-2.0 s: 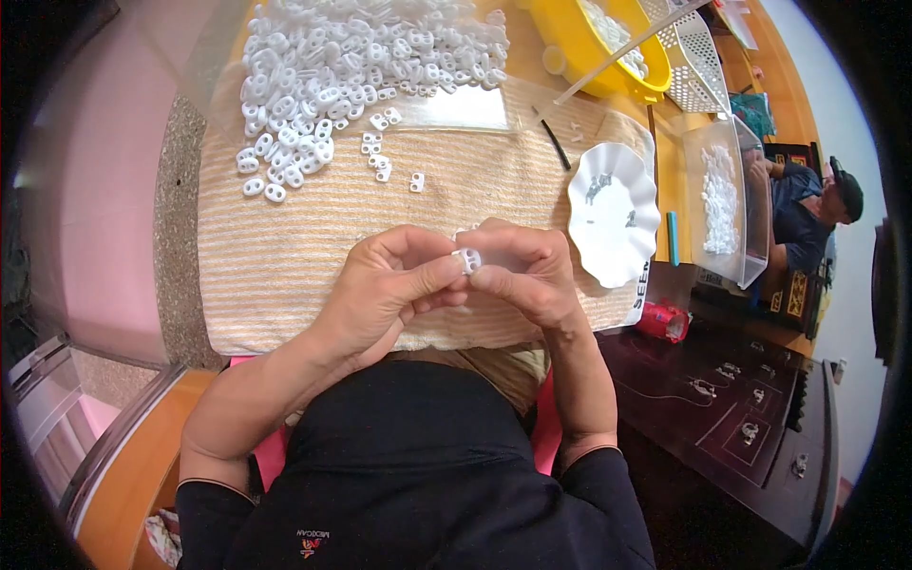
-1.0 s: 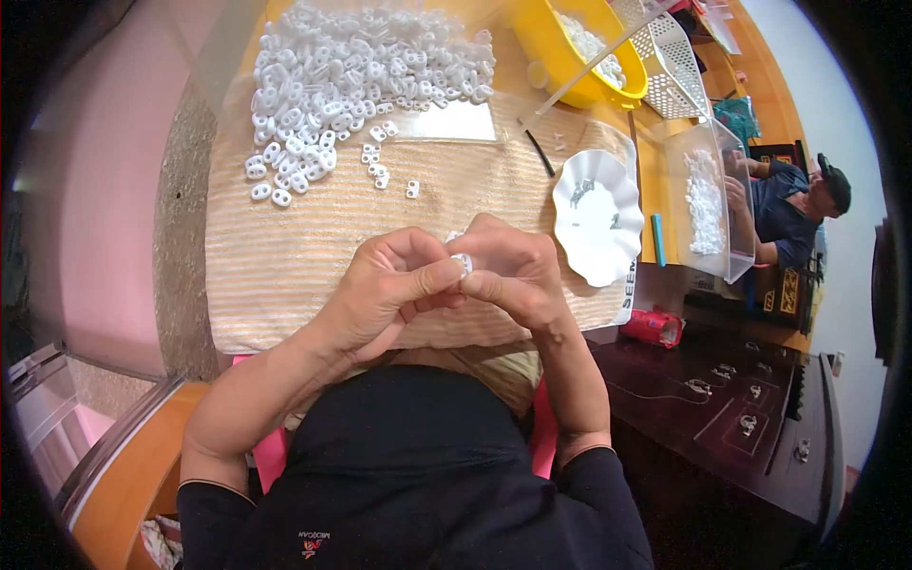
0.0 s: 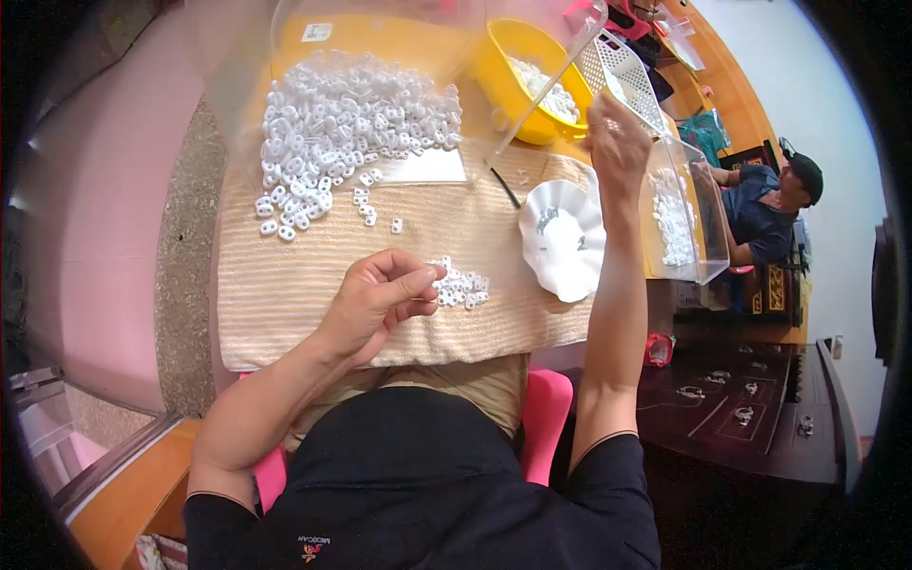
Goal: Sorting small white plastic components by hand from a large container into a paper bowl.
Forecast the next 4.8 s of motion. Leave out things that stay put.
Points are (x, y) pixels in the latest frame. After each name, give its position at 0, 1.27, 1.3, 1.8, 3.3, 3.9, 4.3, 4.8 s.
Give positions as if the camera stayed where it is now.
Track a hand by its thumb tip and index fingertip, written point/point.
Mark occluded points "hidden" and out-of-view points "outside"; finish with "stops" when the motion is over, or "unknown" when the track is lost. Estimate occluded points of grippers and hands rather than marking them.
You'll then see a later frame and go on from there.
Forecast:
small white two-hole plastic insert: (398, 225) (398, 225) (398, 225) hidden (401, 225) (391, 235) (407, 248) (426, 264)
left hand: (427, 274)/(427, 273) (427, 266)/(427, 266) (427, 265)/(427, 266) (404, 240)/(409, 229) (351, 206)/(358, 195) (383, 222)/(385, 214) (405, 237)/(404, 223) (418, 260)/(415, 256)
right hand: (595, 115)/(599, 106) (420, 146)/(426, 142) (421, 145)/(428, 142) (425, 242)/(423, 235) (408, 231)/(408, 215) (430, 237)/(429, 223) (435, 250)/(432, 233) (434, 279)/(438, 257)

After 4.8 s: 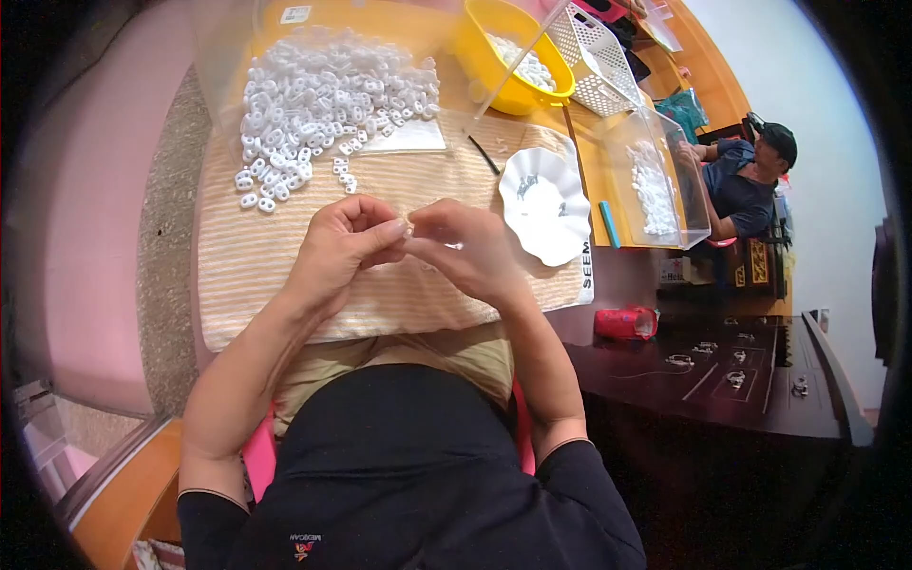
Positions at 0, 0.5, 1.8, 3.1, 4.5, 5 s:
small white two-hole plastic insert: (408, 225) (410, 230) (417, 233) (415, 233) (418, 232) (354, 176)
left hand: (399, 224)/(396, 221) (399, 223)/(399, 219) (403, 239)/(407, 228) (409, 242)/(412, 236) (406, 237)/(408, 230) (342, 183)/(345, 171)
right hand: (416, 243)/(419, 222) (534, 214)/(533, 203) (432, 240)/(425, 235) (427, 244)/(422, 244) (438, 235)/(427, 228) (415, 221)/(410, 207)

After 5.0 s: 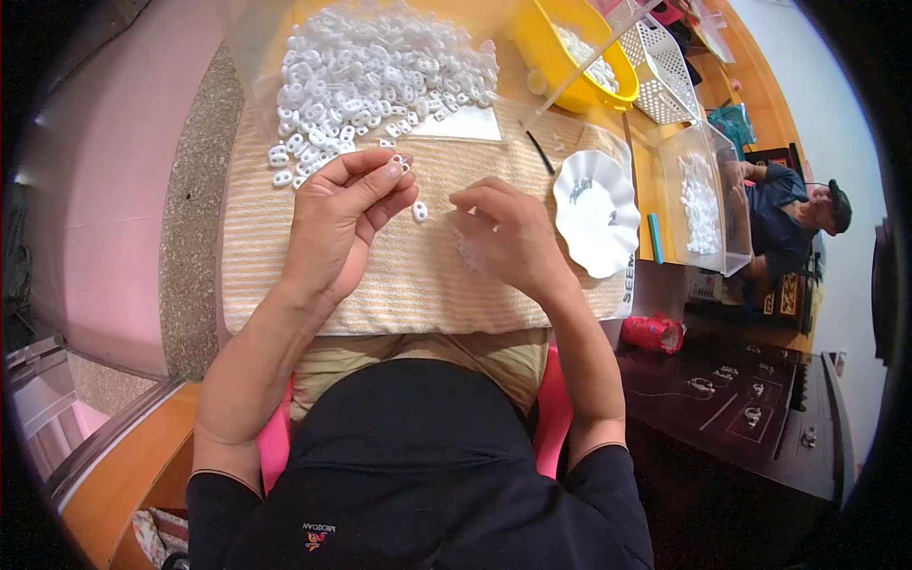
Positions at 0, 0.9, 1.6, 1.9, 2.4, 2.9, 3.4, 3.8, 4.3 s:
small white two-hole plastic insert: (400, 164) (404, 166) (415, 174) (417, 179) (417, 179) (421, 184) (423, 190) (425, 195) (430, 204)
white oval plastic shell: (420, 211) hidden hidden (449, 188) (452, 190) (454, 188) (457, 186) (459, 185) (455, 200)
left hand: (387, 170)/(391, 158) (391, 172)/(393, 159) (399, 181)/(403, 168) (403, 184)/(406, 171) stops
right hand: (462, 217)/(457, 201) (449, 208)/(444, 195) (458, 194)/(456, 190) (456, 192)/(457, 183) (456, 194)/(451, 189) (486, 188)/(473, 180) (470, 189)/(456, 175) (474, 196)/(459, 173) (460, 218)/(449, 186)

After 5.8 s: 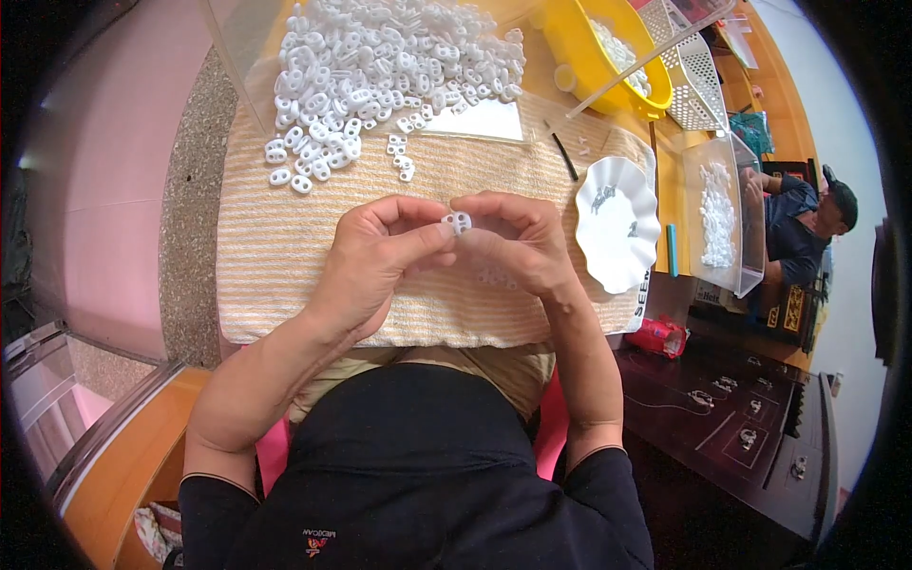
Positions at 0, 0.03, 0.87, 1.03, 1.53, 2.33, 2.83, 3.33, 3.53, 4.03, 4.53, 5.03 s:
small white two-hole plastic insert: (450, 222) (450, 222) (460, 228) (461, 229) (463, 237) hidden hidden hidden hidden hidden hidden hidden
white oval plastic shell: (463, 221) (463, 222) (472, 228) (473, 229) (471, 237) (483, 245) (491, 251) (678, 181) (733, 163) hidden hidden hidden
left hand: (446, 228)/(446, 219) (447, 228)/(446, 219) (447, 229)/(449, 216) (449, 232)/(449, 219) (454, 239)/(451, 228) (459, 252)/(447, 250) (467, 249)/(462, 250) (459, 240)/(454, 233) (457, 239)/(453, 234) (452, 234)/(448, 230) (455, 228)/(450, 223) (458, 228)/(452, 224)
right hand: (466, 239)/(454, 208) (466, 239)/(454, 209) (473, 243)/(462, 208) (477, 245)/(463, 210) (475, 254)/(461, 220) (466, 267)/(453, 238) (490, 261)/(490, 247) (633, 201)/(642, 185) (705, 169)/(733, 155) (634, 113)/(644, 97) (606, 211)/(609, 196) (596, 223)/(599, 210)

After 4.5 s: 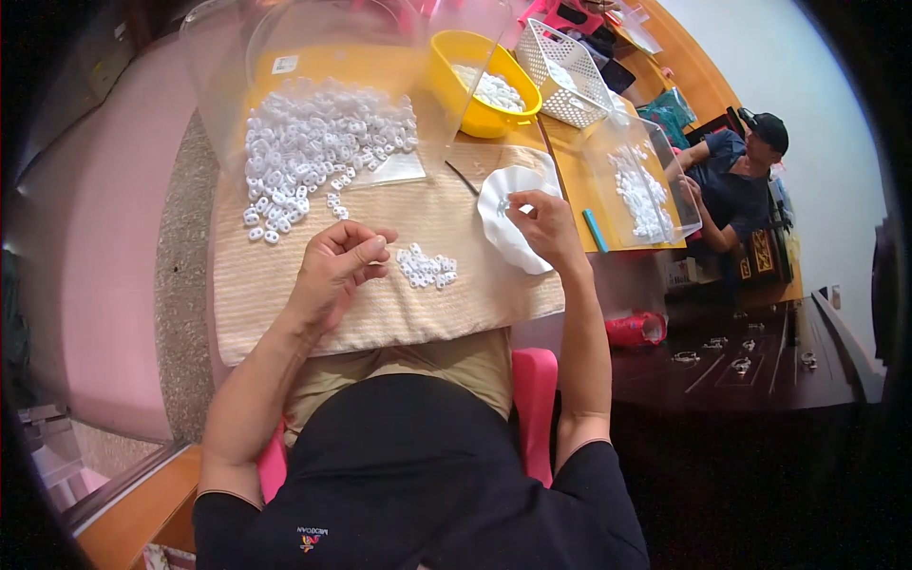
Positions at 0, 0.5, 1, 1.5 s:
right hand: (511, 212)/(512, 200) (506, 224)/(505, 213) (454, 269)/(453, 263) (446, 260)/(444, 252)

